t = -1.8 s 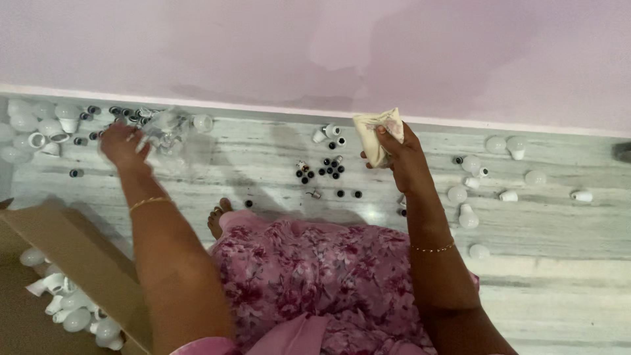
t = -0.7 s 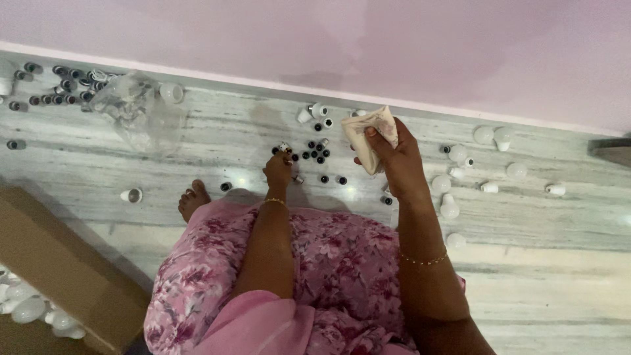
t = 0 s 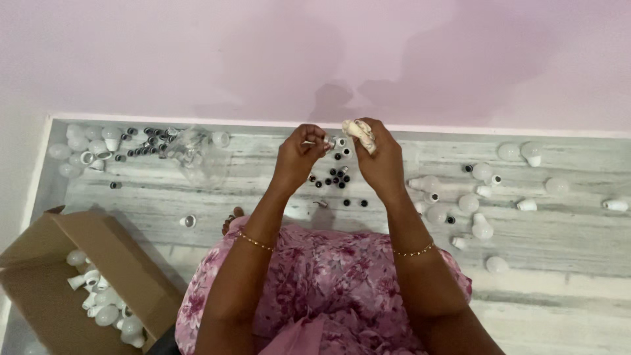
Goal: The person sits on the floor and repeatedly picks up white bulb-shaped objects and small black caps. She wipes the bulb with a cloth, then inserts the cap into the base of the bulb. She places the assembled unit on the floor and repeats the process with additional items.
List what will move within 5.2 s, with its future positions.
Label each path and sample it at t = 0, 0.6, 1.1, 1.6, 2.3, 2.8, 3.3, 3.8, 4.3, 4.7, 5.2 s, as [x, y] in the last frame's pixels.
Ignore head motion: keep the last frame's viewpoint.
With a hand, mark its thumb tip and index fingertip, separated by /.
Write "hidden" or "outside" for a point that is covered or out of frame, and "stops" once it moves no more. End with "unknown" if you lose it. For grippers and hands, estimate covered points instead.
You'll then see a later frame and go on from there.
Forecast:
folded cream cloth: [360, 133] [346, 133] [341, 141] [327, 142] [331, 143] [323, 142] [332, 148] [337, 163] [346, 141] [342, 163] [341, 156]
small black and silver bulb cap: [324, 142] [323, 129] [322, 141] [318, 139] [313, 137] [312, 140] [317, 140] [326, 135] [329, 132] [334, 138] [318, 121]
left hand: [324, 145]/[323, 130] [334, 138]/[331, 118] [336, 153]/[332, 114] [327, 151]/[322, 111] [328, 146]/[320, 108] [324, 151]/[320, 110] [327, 150]/[322, 110] [335, 146]/[327, 105] [334, 140]/[332, 111] [334, 143]/[335, 115] [325, 131]/[324, 110]
right hand: [354, 136]/[357, 121] [344, 138]/[346, 117] [338, 152]/[335, 124] [338, 157]/[327, 125] [339, 152]/[330, 124] [334, 157]/[325, 125] [332, 155]/[328, 128] [338, 152]/[328, 134] [335, 143]/[342, 122] [332, 147]/[333, 138] [339, 147]/[344, 130]

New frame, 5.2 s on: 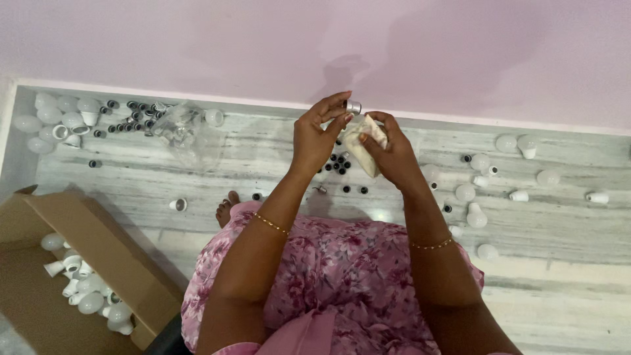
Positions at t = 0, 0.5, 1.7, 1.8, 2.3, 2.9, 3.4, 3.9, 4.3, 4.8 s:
folded cream cloth: [363, 144] [360, 141] [374, 125] [381, 122] [369, 137] [358, 150] [378, 131] [371, 140] [366, 144] [376, 133]
small black and silver bulb cap: [352, 106] [352, 111] [346, 108] [349, 114] [363, 128] [360, 127] [367, 120] [366, 116] [353, 115] [356, 113]
left hand: [350, 117]/[350, 93] [349, 117]/[351, 101] [345, 114]/[339, 97] [346, 114]/[345, 101] [355, 129]/[363, 117] [354, 126]/[361, 111] [359, 124]/[363, 100] [359, 123]/[363, 103] [350, 118]/[354, 104] [359, 122]/[360, 102]
right hand: [362, 135]/[367, 116] [357, 139]/[360, 117] [367, 129]/[377, 107] [375, 122]/[385, 102] [366, 138]/[366, 119] [356, 142]/[357, 121] [364, 129]/[371, 110] [367, 130]/[367, 120] [362, 139]/[359, 131] [362, 133]/[369, 120]

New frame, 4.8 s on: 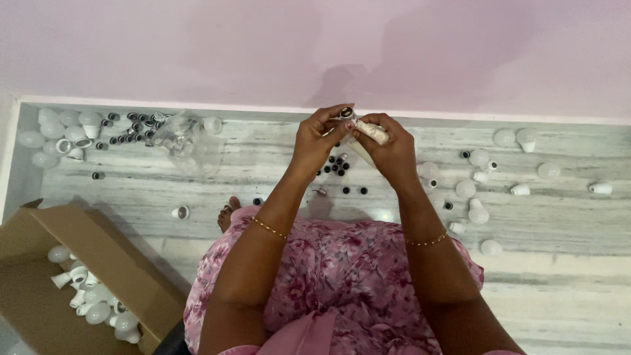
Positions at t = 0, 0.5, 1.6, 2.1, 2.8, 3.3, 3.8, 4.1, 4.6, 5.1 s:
folded cream cloth: [369, 134] [365, 133] [356, 149] [357, 148] [367, 140] [372, 141] [360, 167] [364, 143] [368, 129] [376, 121]
small black and silver bulb cap: [347, 114] [350, 123] [355, 124] [357, 124] [359, 123] [356, 129] [345, 133] [103, 183] hidden hidden
left hand: [351, 123]/[351, 104] [352, 127]/[350, 116] [351, 126]/[356, 111] [350, 127]/[356, 112] [354, 133]/[353, 121] [355, 136]/[353, 119] [347, 135]/[352, 102] [92, 157]/[97, 155] [90, 223]/[83, 222] [326, 170]/[325, 171]
right hand: [354, 134]/[361, 121] [356, 131]/[361, 117] [356, 128]/[353, 122] [359, 129]/[358, 121] [359, 127]/[362, 121] [355, 135]/[367, 125] [355, 146]/[345, 145] [364, 123]/[362, 122] [370, 119]/[371, 111] [373, 119]/[383, 103]

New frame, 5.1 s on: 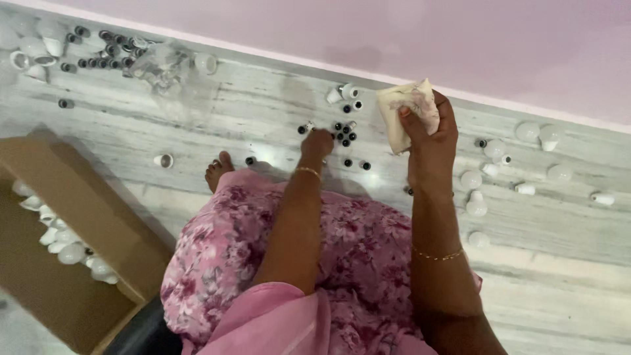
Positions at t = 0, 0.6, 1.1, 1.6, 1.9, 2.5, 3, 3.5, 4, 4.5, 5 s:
folded cream cloth: [407, 112] [427, 113] [416, 116] [418, 113] [365, 122] [370, 122] [372, 126] [372, 122] [378, 122] [397, 153] [393, 128]
white plastic bulb housing: [333, 97] [333, 97] [346, 103] [371, 114] [368, 116] [361, 120] [364, 124] [363, 123] [367, 121] [404, 114] [353, 87]
left hand: [327, 139]/[326, 140] [335, 112]/[339, 102] [339, 121]/[340, 115] [365, 119]/[366, 106] [358, 117]/[363, 104] [363, 126]/[365, 114] [370, 126]/[370, 119] [370, 124]/[370, 119] [384, 118]/[373, 120] [387, 116]/[395, 107] [346, 78]/[357, 88]
right hand: [405, 110]/[421, 90] [432, 108]/[443, 90] [417, 112]/[429, 94] [415, 125]/[426, 95] [360, 140]/[383, 99] [356, 141]/[384, 103] [365, 147]/[386, 104] [366, 138]/[383, 100] [367, 140]/[387, 95] [392, 131]/[381, 117] [391, 125]/[398, 104]

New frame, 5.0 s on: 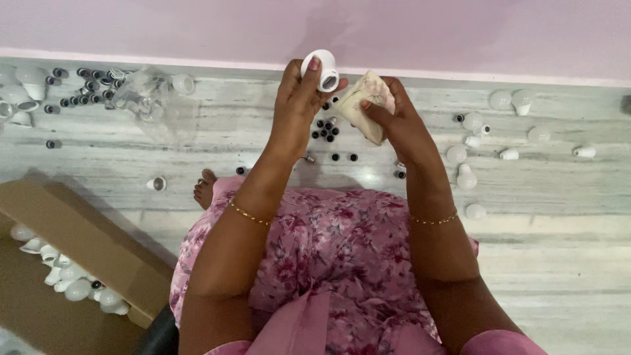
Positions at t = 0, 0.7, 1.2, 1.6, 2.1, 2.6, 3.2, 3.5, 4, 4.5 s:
folded cream cloth: [366, 105] [371, 109] [375, 108] [382, 103] [367, 115] [367, 115] [367, 118] [377, 107] [367, 115] [373, 110]
white plastic bulb housing: [320, 71] [342, 96] [353, 103] [354, 89] [355, 101] [345, 93] [343, 98] [353, 97] [347, 94] [349, 92]
left hand: [312, 62]/[325, 71] [350, 90]/[349, 80] [360, 111]/[364, 82] [353, 88]/[348, 72] [359, 110]/[362, 65] [352, 92]/[347, 75] [353, 90]/[349, 80] [356, 95]/[357, 75] [349, 86]/[341, 77] [353, 91]/[351, 73]

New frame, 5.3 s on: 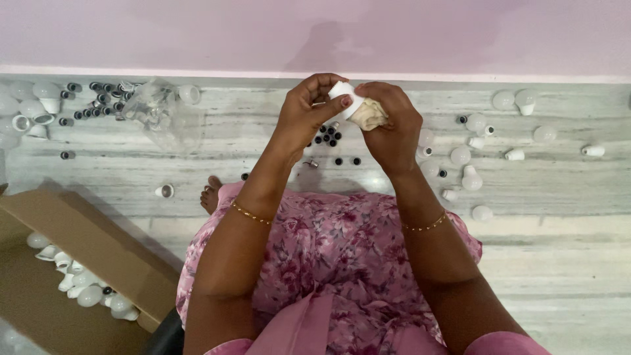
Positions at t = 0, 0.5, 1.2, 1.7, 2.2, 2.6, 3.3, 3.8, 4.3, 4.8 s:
folded cream cloth: [370, 114] [372, 111] [366, 115] [368, 129] [389, 88] [369, 95] [367, 93] [363, 99] [364, 97] [370, 88]
white plastic bulb housing: [345, 100] [348, 96] [346, 96] [355, 110] [337, 110] [345, 123] [350, 127] [329, 109] [158, 94] hidden
left hand: [350, 98]/[347, 82] [354, 102]/[348, 77] [354, 104]/[354, 74] [352, 127]/[364, 92] [341, 93]/[350, 83] [360, 97]/[363, 90] [360, 95]/[367, 86] [347, 88]/[346, 91] [155, 94]/[132, 70] [97, 175]/[90, 174]
right hand: [351, 104]/[361, 88] [360, 103]/[367, 86] [358, 104]/[360, 88] [365, 108]/[356, 94] [419, 71]/[398, 64] [387, 82]/[400, 69] [383, 85]/[376, 68] [373, 88]/[363, 77] [363, 96]/[367, 76] [367, 83]/[375, 67]

